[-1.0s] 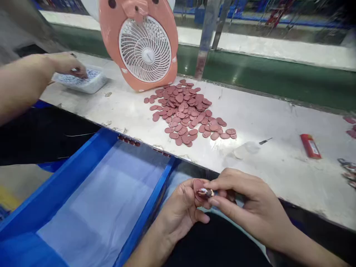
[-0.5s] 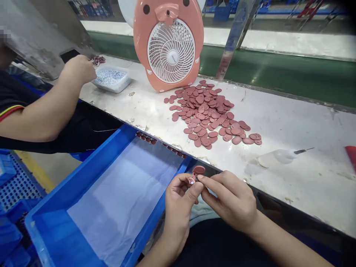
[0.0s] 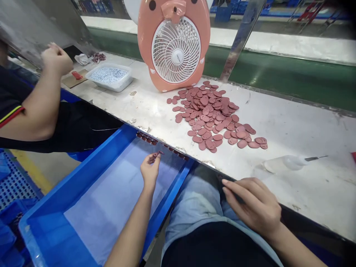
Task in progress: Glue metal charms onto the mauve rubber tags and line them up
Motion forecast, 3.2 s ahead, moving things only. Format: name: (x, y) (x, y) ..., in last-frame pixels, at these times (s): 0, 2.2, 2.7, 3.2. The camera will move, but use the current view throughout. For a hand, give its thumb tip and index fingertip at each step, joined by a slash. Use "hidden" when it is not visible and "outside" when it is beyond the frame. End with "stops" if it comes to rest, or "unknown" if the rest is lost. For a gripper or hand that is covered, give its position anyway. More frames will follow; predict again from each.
mauve oval rubber tag: hidden hidden (212, 182) (235, 200)
left hand: (159, 153)/(157, 155) (200, 154)/(199, 137) (200, 176)/(213, 180) (240, 211)/(236, 191)
right hand: (228, 188)/(226, 183) (288, 185)/(326, 178) (243, 196)/(229, 191) (246, 200)/(239, 208)

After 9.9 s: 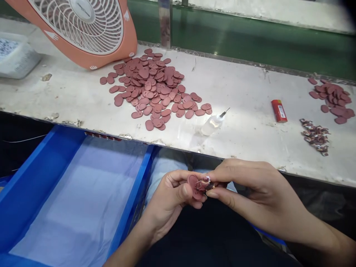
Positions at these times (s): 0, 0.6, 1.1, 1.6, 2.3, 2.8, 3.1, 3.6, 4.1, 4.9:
mauve oval rubber tag: (195, 186) (195, 186) (195, 192) (193, 196) (188, 189) (186, 177) (181, 175) (178, 176) (162, 159) (117, 143)
small metal charm: (206, 184) (205, 189) (208, 207) (210, 223) (201, 212) (192, 187) (187, 178) (185, 179) (156, 169) hidden
left hand: (193, 187)/(203, 182) (190, 185)/(201, 182) (194, 199)/(200, 186) (194, 215)/(199, 192) (187, 200)/(195, 186) (182, 175)/(192, 176) (177, 169)/(191, 174) (163, 170)/(188, 164) (162, 173)/(158, 175) (123, 140)/(121, 144)
right hand: (211, 194)/(197, 181) (214, 198)/(196, 184) (218, 209)/(201, 198) (219, 219)/(201, 209) (211, 203)/(195, 197) (202, 190)/(188, 178) (196, 187)/(185, 168) (189, 183)/(180, 176) (166, 174)/(160, 168) (188, 175)/(181, 174)

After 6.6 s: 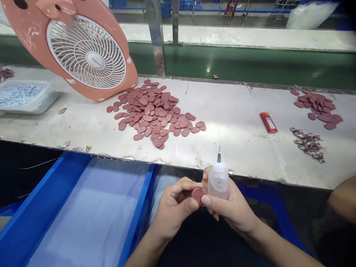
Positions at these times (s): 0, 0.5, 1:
translucent glue bottle with needle tip: (218, 185) (268, 192) (266, 218)
mauve oval rubber tag: (198, 196) (189, 188) (187, 191)
left hand: (199, 202)/(201, 190) (183, 185)/(189, 178) (183, 192)/(193, 182)
right hand: (200, 196)/(203, 179) (252, 196)/(247, 170) (263, 246)/(243, 192)

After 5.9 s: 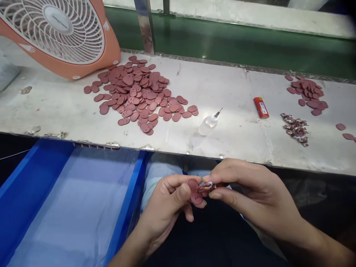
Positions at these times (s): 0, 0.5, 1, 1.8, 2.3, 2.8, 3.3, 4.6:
mauve oval rubber tag: (195, 192) (192, 188) (188, 185) (185, 197) (184, 199) (184, 196) (179, 187) (137, 168)
small metal charm: (207, 186) (200, 186) (196, 191) (202, 227) (201, 232) (199, 227) (185, 195) (129, 175)
left hand: (191, 183)/(204, 185) (189, 178)/(203, 184) (187, 176)/(200, 181) (189, 203)/(197, 192) (187, 204)/(197, 196) (187, 202)/(197, 192) (174, 179)/(191, 190) (130, 173)/(132, 178)
right hand: (211, 193)/(203, 184) (204, 193)/(196, 187) (206, 195)/(193, 189) (211, 225)/(194, 214) (207, 227)/(193, 217) (211, 217)/(193, 215) (193, 211)/(182, 177) (152, 187)/(145, 183)

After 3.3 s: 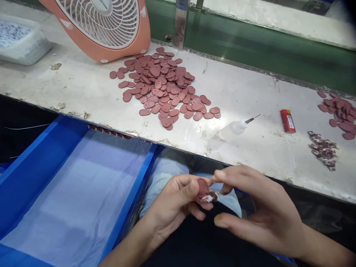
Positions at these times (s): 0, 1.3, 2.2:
mauve oval rubber tag: (202, 188) (152, 160) hidden
small metal charm: (209, 197) (144, 165) (109, 139)
left hand: (201, 179)/(211, 193) (147, 164)/(145, 169) (115, 136)/(111, 136)
right hand: (218, 216)/(214, 179) (168, 182)/(163, 177) (217, 165)/(215, 160)

